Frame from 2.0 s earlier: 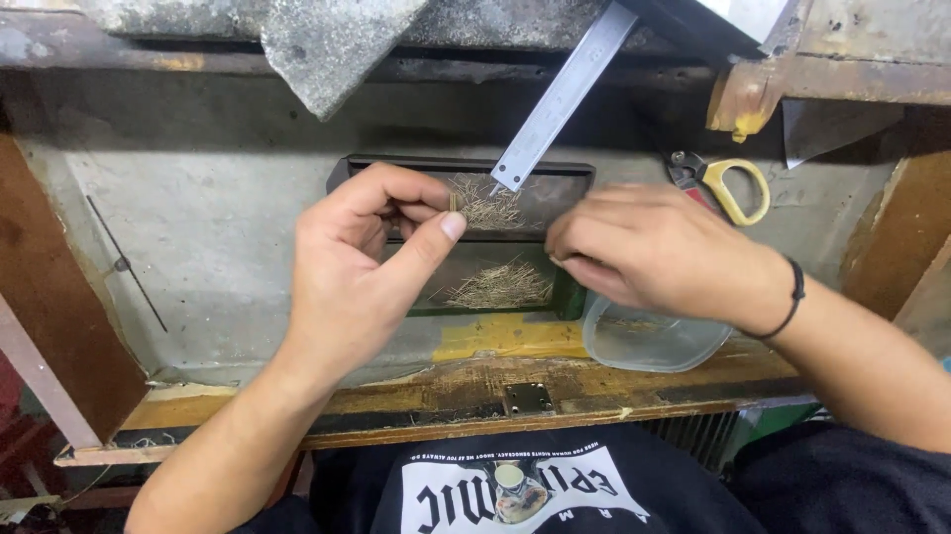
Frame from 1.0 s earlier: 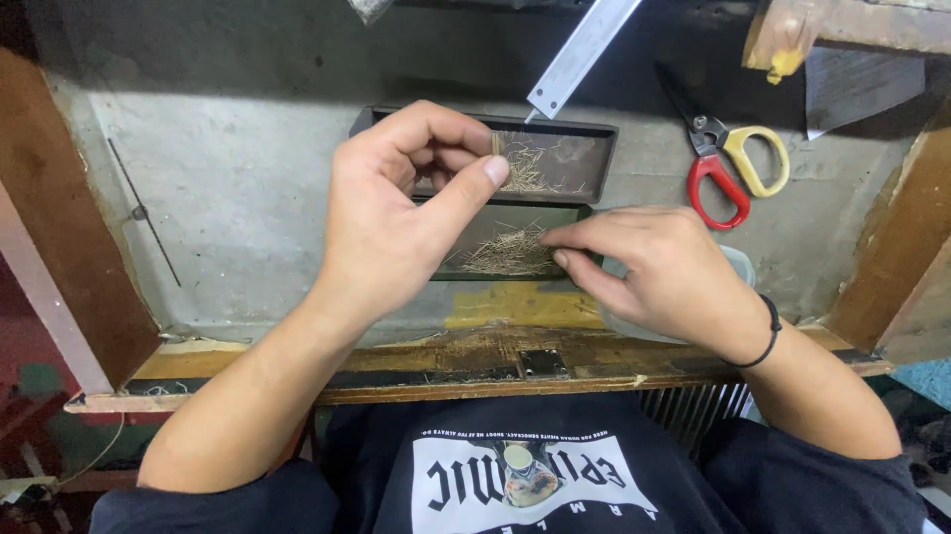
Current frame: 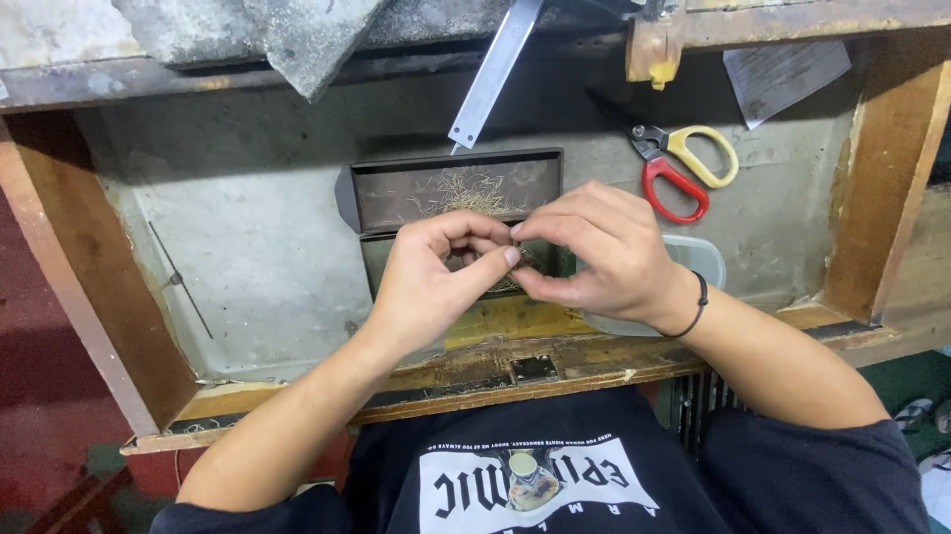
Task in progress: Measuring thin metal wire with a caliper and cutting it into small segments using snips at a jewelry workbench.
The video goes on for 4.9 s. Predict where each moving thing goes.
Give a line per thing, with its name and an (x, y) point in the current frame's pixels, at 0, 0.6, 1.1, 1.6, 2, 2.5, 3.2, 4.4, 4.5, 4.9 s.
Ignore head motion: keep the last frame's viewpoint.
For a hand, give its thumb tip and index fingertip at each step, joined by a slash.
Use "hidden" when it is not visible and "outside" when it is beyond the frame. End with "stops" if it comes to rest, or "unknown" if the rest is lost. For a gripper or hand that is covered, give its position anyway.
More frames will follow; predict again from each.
snips with red and yellow handles: (661, 150) (661, 150) (661, 150) (661, 150) (657, 149) (673, 155) (586, 248) (530, 206) (544, 177) (546, 122)
small bundle of thin brass wires: (514, 246) (517, 250) (519, 244) (516, 244) (502, 228) (492, 223) (500, 243) (481, 224) (478, 218) (469, 201)
left hand: (513, 258)/(519, 242) (514, 258)/(517, 256) (521, 249)/(521, 235) (520, 249)/(520, 238) (501, 236)/(503, 230) (490, 233)/(495, 224) (495, 251)/(498, 246) (475, 233)/(479, 222) (477, 227)/(474, 224) (470, 213)/(467, 215)
right hand: (509, 260)/(516, 233) (509, 250)/(515, 231) (512, 244)/(519, 224) (507, 253)/(515, 227) (683, 185)/(713, 154) (674, 186)/(714, 164) (596, 274)/(601, 249) (488, 221)/(505, 208) (492, 211)/(507, 194) (482, 182)/(503, 157)

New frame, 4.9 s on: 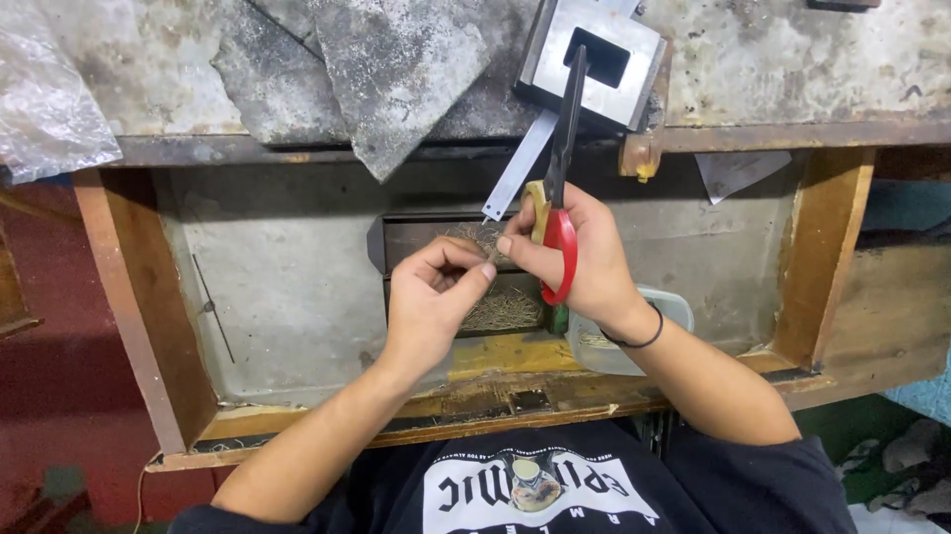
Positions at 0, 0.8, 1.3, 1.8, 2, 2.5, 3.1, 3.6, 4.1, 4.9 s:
snips with red and yellow handles: (554, 197) (605, 243) (596, 237) (594, 241) (595, 241) (593, 248) (571, 275) (560, 266) (554, 262) (548, 262)
small bundle of thin brass wires: (492, 258) (491, 239) (484, 234) stops
left hand: (492, 268)/(489, 269) (490, 253)/(483, 262) (484, 248)/(474, 253) stops
right hand: (503, 244)/(522, 226) (559, 264)/(578, 253) (563, 252)/(578, 241) (560, 256)/(574, 244) (561, 258)/(577, 247) (561, 279)/(578, 263) (564, 314)/(580, 293) (546, 307)/(556, 289) (544, 303)/(552, 285) (535, 300)/(552, 290)

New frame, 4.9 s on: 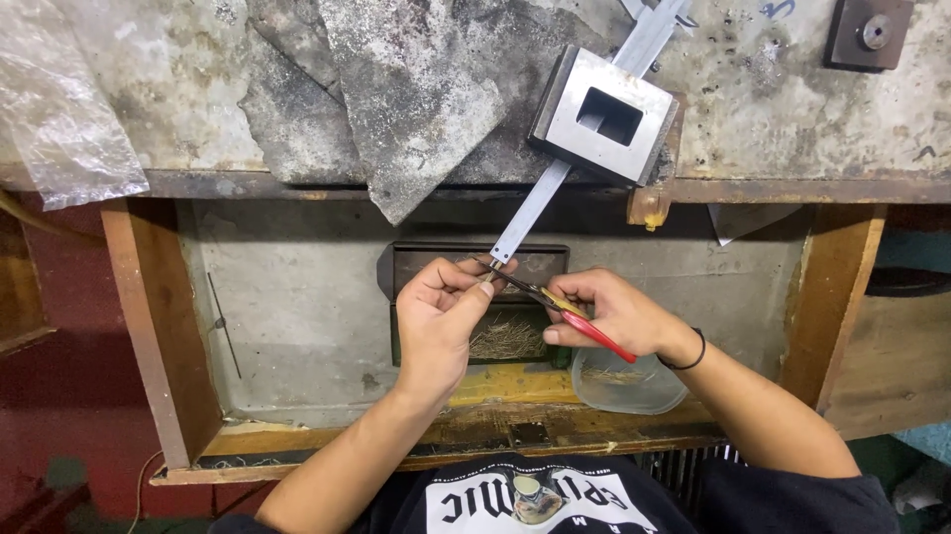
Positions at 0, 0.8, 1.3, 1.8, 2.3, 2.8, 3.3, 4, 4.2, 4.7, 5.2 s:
snips with red and yellow handles: (556, 306) (544, 333) (545, 340) (540, 339) (534, 331) (540, 316) (546, 306) (634, 297) (638, 293) (687, 292) (693, 278)
small bundle of thin brass wires: (492, 274) (485, 315) (479, 319) (479, 319) (469, 317) (467, 324) (464, 328) (490, 353) hidden hidden hidden
left hand: (491, 285)/(480, 287) (489, 322)/(471, 327) (483, 326)/(466, 333) (482, 327)/(467, 334) (472, 323)/(457, 330) (473, 325)/(463, 332) (468, 333)/(460, 337) (486, 359)/(483, 365) (502, 360)/(498, 354) (547, 373)/(547, 371) (605, 367)/(603, 378)
right hand: (542, 339)/(559, 328) (553, 369)/(573, 359) (559, 372)/(574, 364) (544, 373)/(563, 362) (543, 362)/(565, 357) (543, 342)/(573, 339) (545, 327)/(580, 333) (635, 320)/(687, 324) (649, 310)/(698, 316) (680, 317)/(759, 319) (714, 296)/(767, 310)

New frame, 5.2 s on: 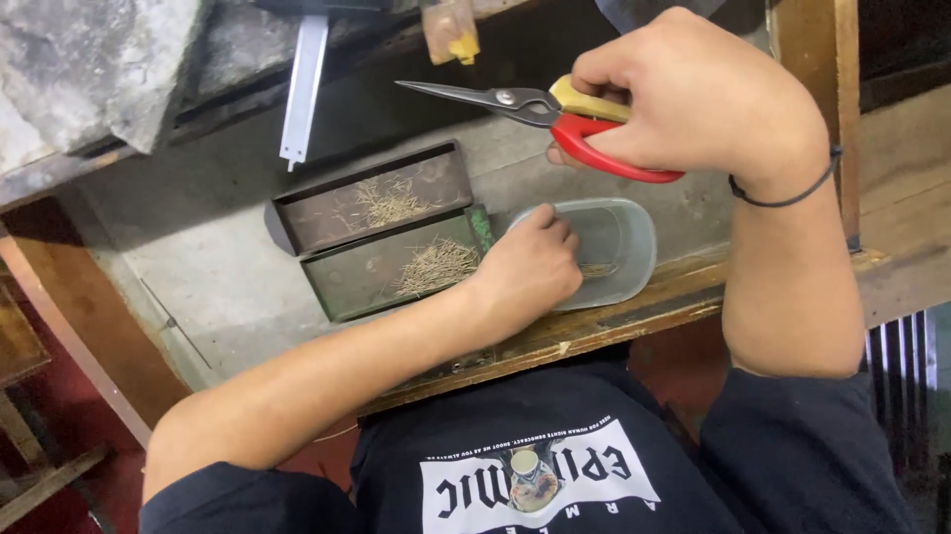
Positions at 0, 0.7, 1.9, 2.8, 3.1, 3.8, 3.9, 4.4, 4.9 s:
snips with red and yellow handles: (547, 110) (555, 86) (454, 181) (412, 230) (395, 286) (400, 288) (399, 286) (398, 287) (388, 292)
small bundle of thin brass wires: hidden hidden (424, 257) (373, 239) (360, 236) stops
left hand: (552, 267)/(550, 279) (562, 271)/(559, 277) (428, 272)/(428, 265) (379, 252)/(367, 210) (373, 246)/(353, 202) (366, 249)/(350, 199) (367, 250)/(349, 198) (362, 250)/(339, 196) (362, 251)/(337, 197)
right hand: (590, 124)/(648, 112) (599, 112)/(664, 98) (421, 249)/(435, 215) (373, 256)/(389, 229) (351, 289)/(378, 260) (358, 278)/(379, 262) (358, 274)/(377, 264) (354, 278)/(374, 266) (348, 271)/(366, 262)

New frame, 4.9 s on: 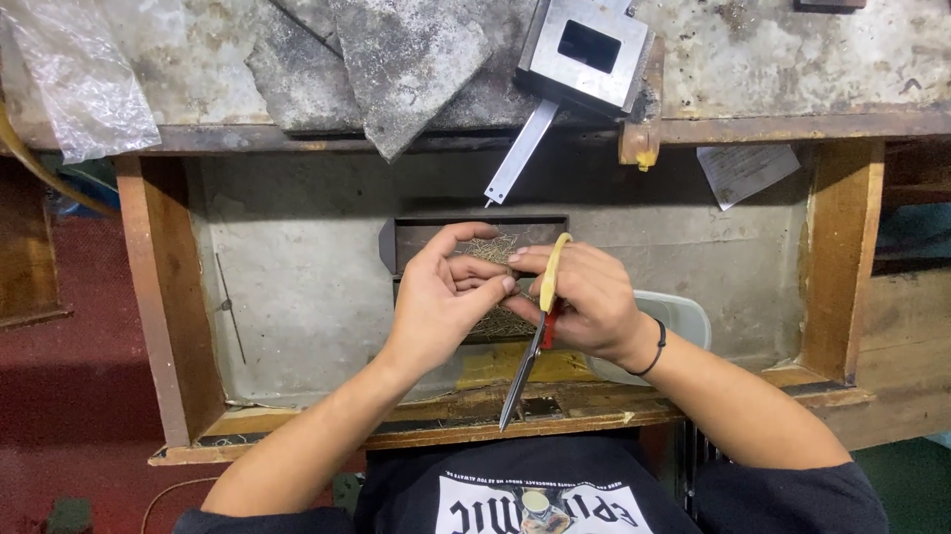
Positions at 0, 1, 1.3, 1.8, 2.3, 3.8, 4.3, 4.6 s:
snips with red and yellow handles: (541, 325) (540, 329) (575, 284) (581, 255) (601, 241) (555, 203) (661, 197) (644, 211)
small bundle of thin brass wires: (513, 274) (516, 277) (515, 274) (522, 285) (530, 285) (486, 246) (488, 228) (491, 221)
left hand: (508, 283)/(495, 232) (513, 287)/(499, 237) (514, 286)/(496, 237) (520, 293)/(509, 252) (536, 302)/(527, 286) (484, 261)/(479, 264) (486, 242)/(479, 247) (489, 232)/(480, 240)
right hand: (503, 297)/(529, 294) (511, 293)/(533, 299) (523, 295)/(548, 274) (519, 280)/(547, 268) (536, 261)/(563, 254) (486, 238)/(510, 226) (595, 214)/(618, 211) (584, 226)/(609, 221)

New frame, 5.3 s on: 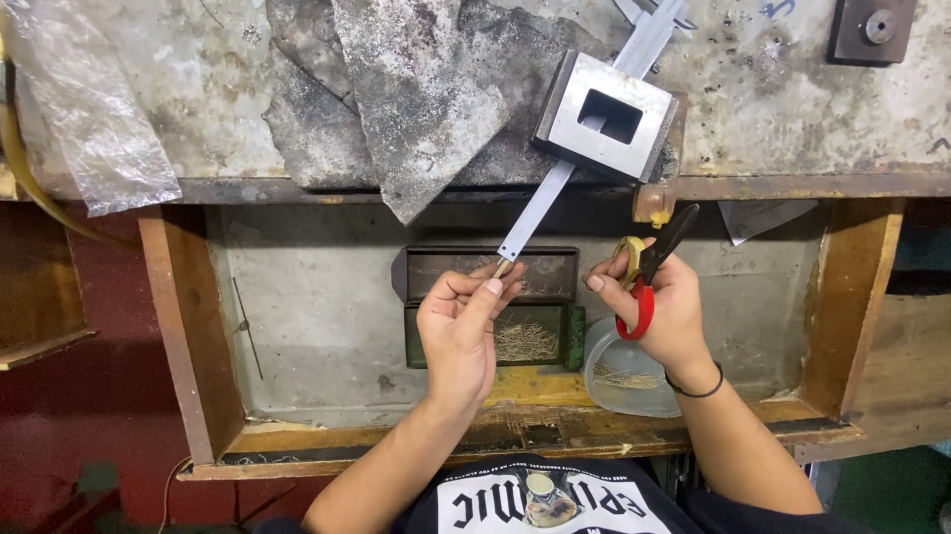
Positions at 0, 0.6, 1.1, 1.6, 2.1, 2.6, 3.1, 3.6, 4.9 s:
snips with red and yellow handles: (646, 268) (632, 286) (622, 316) (617, 313) (598, 319) (582, 318) (573, 307) (569, 307) (563, 335)
small bundle of thin brass wires: (501, 270) (504, 270) (504, 268) (503, 267) (502, 268) (500, 270) (499, 269) (499, 268) (499, 297)
left hand: (497, 282)/(488, 287) (501, 281)/(491, 287) (501, 279)/(492, 283) (500, 279)/(490, 283) (500, 280)/(488, 284) (498, 279)/(486, 285) (497, 281)/(486, 285) (498, 281)/(487, 287) (499, 307)/(487, 313)
right hand: (592, 280)/(616, 276) (587, 304)/(600, 289) (612, 336)/(634, 316) (606, 335)/(626, 315) (587, 348)/(607, 324) (572, 353)/(588, 332) (557, 342)/(571, 324) (551, 341)/(569, 322) (555, 359)/(580, 356)

